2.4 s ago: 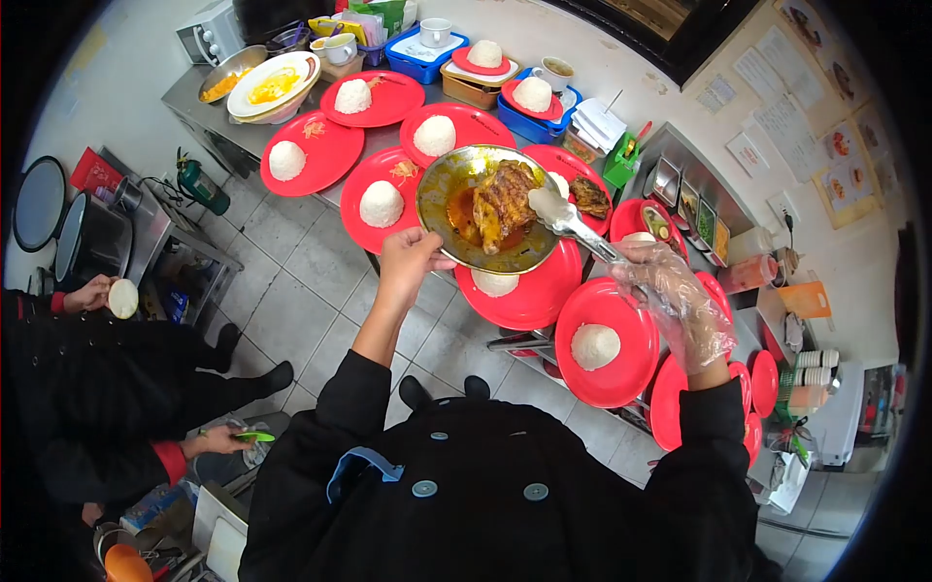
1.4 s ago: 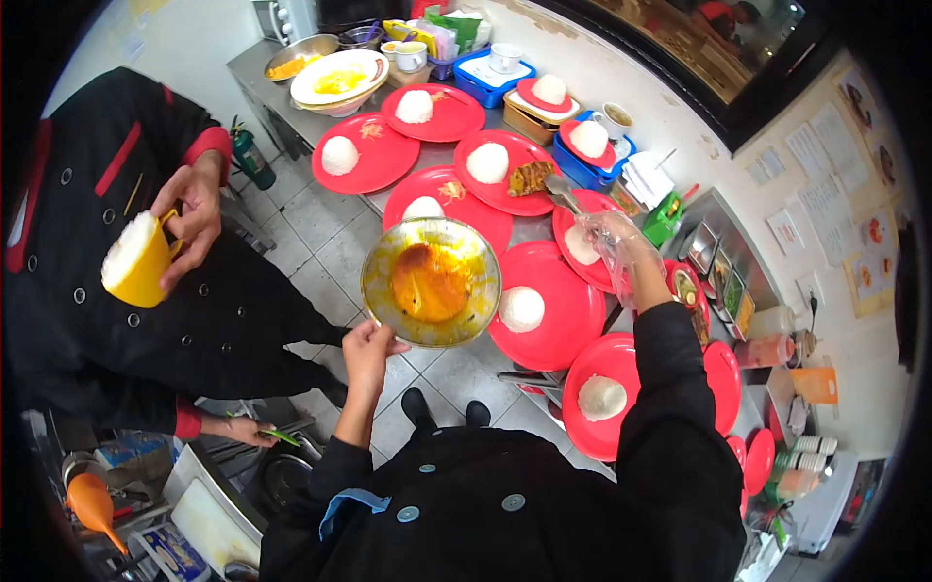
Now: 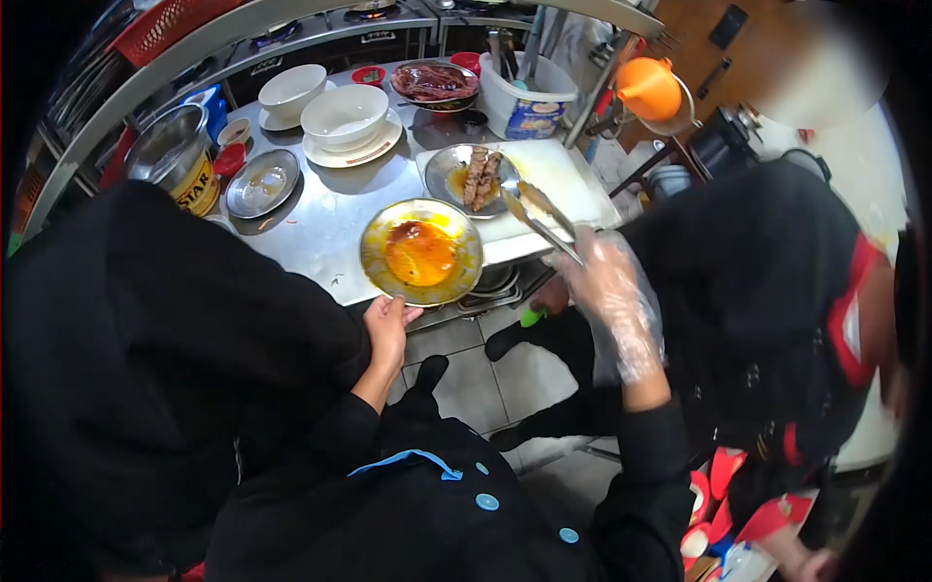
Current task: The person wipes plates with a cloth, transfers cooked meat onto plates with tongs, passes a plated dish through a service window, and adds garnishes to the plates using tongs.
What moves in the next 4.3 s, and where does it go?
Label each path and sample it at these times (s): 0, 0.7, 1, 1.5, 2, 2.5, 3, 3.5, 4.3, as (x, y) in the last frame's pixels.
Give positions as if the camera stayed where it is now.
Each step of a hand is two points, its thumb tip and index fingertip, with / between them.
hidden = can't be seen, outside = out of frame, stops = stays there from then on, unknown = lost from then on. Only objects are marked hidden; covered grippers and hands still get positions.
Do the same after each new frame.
metal plate with orange sauce: (421, 252) (371, 210) stops
metal tongs: (542, 221) (499, 149) (530, 136) (566, 222) (612, 445) outside outside outside (527, 201)
grilled meat skewer: (489, 178) (476, 156) (489, 130) (552, 186) (620, 385) (665, 575) stops
left hand: (400, 295)/(406, 298) (366, 244)/(383, 260) (389, 218)/(401, 231) (435, 199)/(444, 209) (492, 298)/(500, 301) (519, 355)/(520, 360) (535, 375)/(534, 380) (546, 380)/(544, 384) (524, 332)/(523, 330)
right hand: (568, 257)/(580, 247) (536, 146)/(521, 136) (565, 144)/(554, 128) (581, 262)/(571, 271) (599, 501)/(590, 476) outside outside outside (544, 232)/(553, 228)

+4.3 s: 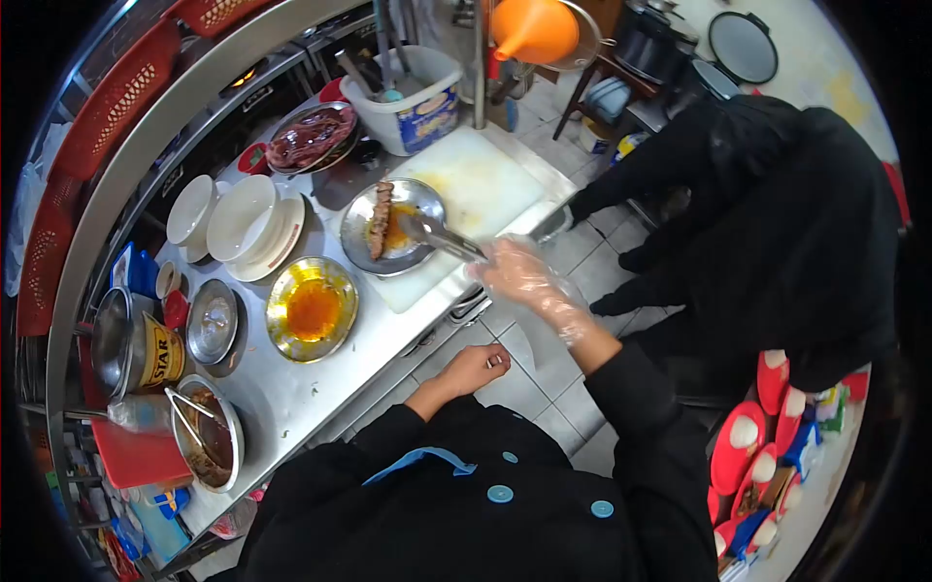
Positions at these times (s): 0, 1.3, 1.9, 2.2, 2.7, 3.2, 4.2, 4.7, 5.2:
metal tongs: (444, 240) (381, 155) (730, 560) outside outside outside outside outside outside
grilled meat skewer: (380, 220) (362, 191) (728, 522) outside outside stops
left hand: (506, 368)/(506, 364) (457, 321)/(457, 316) (761, 481)/(758, 480) outside outside outside outside outside outside
right hand: (477, 268)/(487, 254) (415, 135)/(405, 129) outside outside outside outside outside outside outside

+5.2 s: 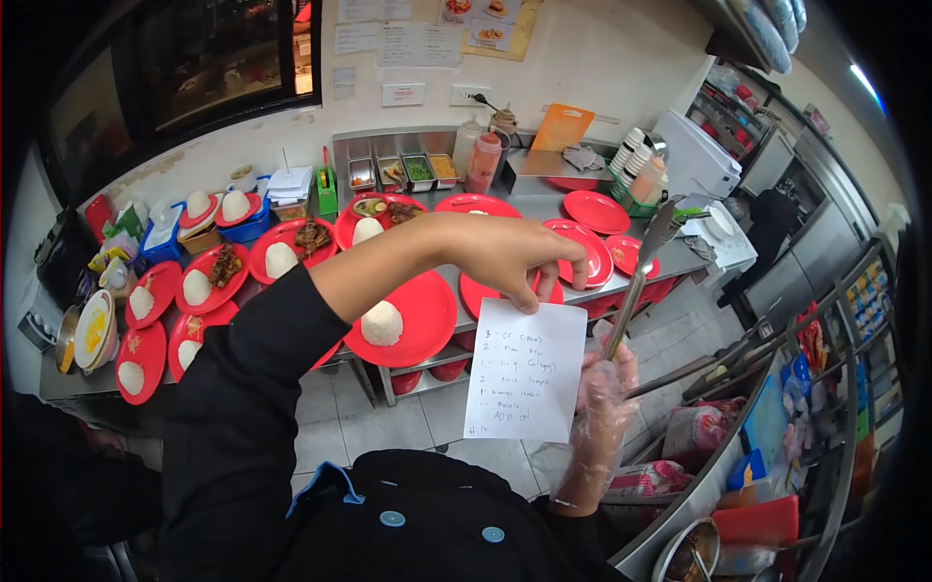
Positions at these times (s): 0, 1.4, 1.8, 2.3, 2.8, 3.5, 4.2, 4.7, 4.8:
metal tongs: (629, 313) (579, 280) (539, 260) (541, 244) (541, 240) (536, 238) (538, 247) (520, 224) (513, 220)
handwritten paper order slip: (526, 370) (408, 159) (358, 117) (364, 110) (365, 113) (365, 104) (323, 30) outside hidden
left hand: (532, 305)/(570, 284) (378, 182)/(403, 129) (328, 147)/(350, 98) (345, 141)/(352, 93) (327, 121)/(350, 93) (337, 119)/(351, 84) (298, 54)/(302, 25) outside unknown
right hand: (585, 375)/(611, 337) (541, 299)/(564, 289) (501, 285)/(520, 278) (505, 270)/(523, 263) (514, 270)/(525, 261) (509, 268)/(521, 259) (503, 270)/(513, 268) (484, 257)/(491, 261) (485, 254)/(489, 259)

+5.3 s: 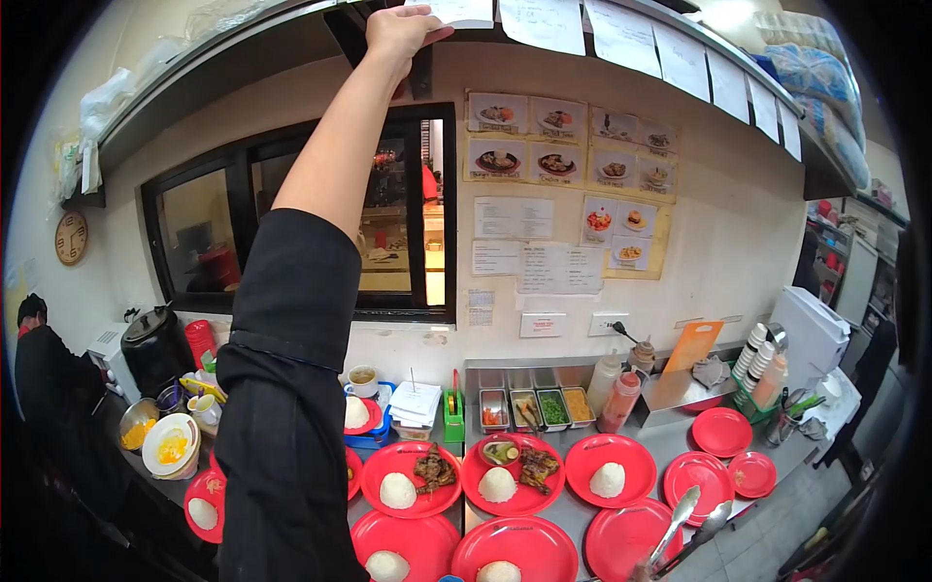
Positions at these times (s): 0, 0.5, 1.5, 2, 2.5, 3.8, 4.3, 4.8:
metal tongs: (681, 534) (684, 558) hidden hidden hidden hidden hidden hidden
left hand: (434, 19)/(428, 11) (445, 13)/outside unknown
right hand: (641, 564)/(650, 563) outside/(656, 580) unknown

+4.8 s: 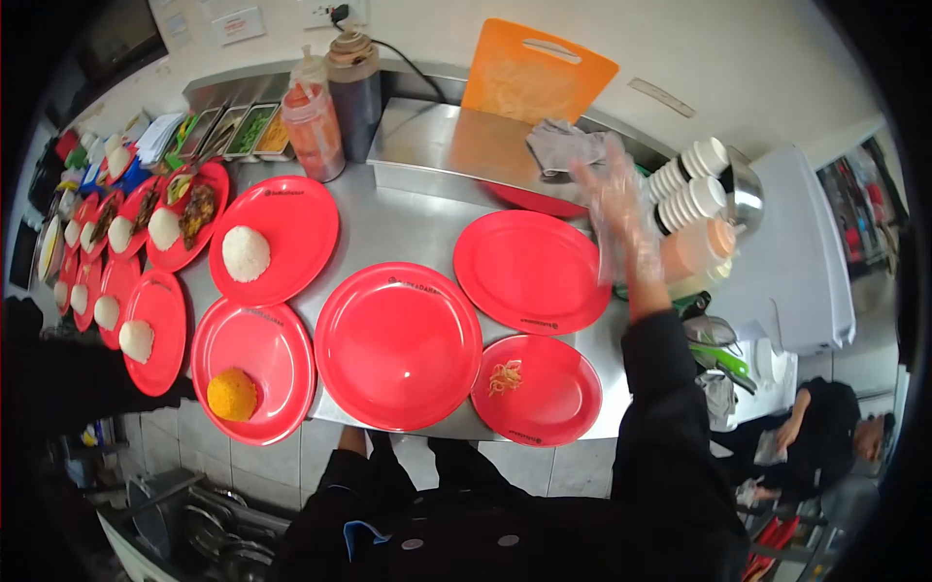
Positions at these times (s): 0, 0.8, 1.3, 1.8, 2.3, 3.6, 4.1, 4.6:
grey wiping cloth: (565, 145) (527, 472) (412, 536) (341, 456) (313, 447) (59, 423) (44, 374) (49, 373)
left hand: (375, 388)/(370, 385) (322, 467)/(321, 462) (287, 419)/(288, 419) (271, 352)/(272, 348) (255, 375)/(252, 370) unknown
right hand: (577, 170)/(610, 151) (566, 490)/(541, 452) (411, 503)/(395, 508) (324, 431)/(332, 434) (285, 432)/(300, 420) (62, 445)/(56, 424) (41, 383)/(39, 369) (37, 354)/(38, 363)

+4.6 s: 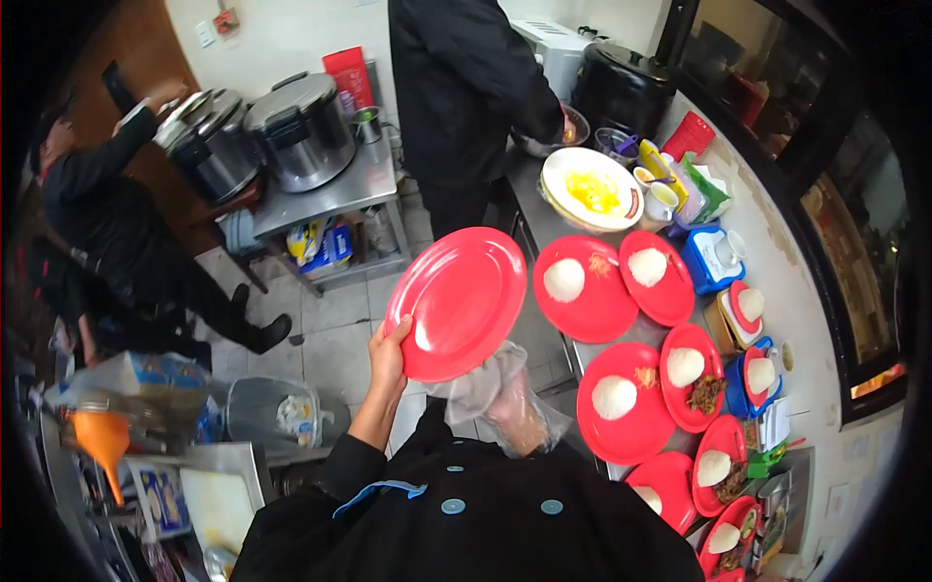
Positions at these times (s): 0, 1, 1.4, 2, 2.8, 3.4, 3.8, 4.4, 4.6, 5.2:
grey wiping cloth: (478, 384) (511, 461) (448, 543) outside outside outside outside outside outside hidden
empty red oval plate: (456, 303) (524, 185) (530, 202) stops
red plate with rice, chicken and sauce bowl: (731, 541) (731, 541) (731, 541) (731, 541) (731, 541) (731, 541) (730, 551) (736, 564) (752, 561) (835, 458)
left hand: (407, 317)/(410, 309) (496, 193)/(502, 207) (506, 360)/(503, 367) outside/(561, 579) outside outside outside (721, 573)/(736, 559) (803, 465)/(821, 458) (854, 374)/(858, 378)
right hand: (506, 349)/(479, 340) (551, 406)/(537, 396) (499, 569)/(492, 544) outside outside (709, 574)/(710, 570) outside outside outside (831, 514)/(835, 504)

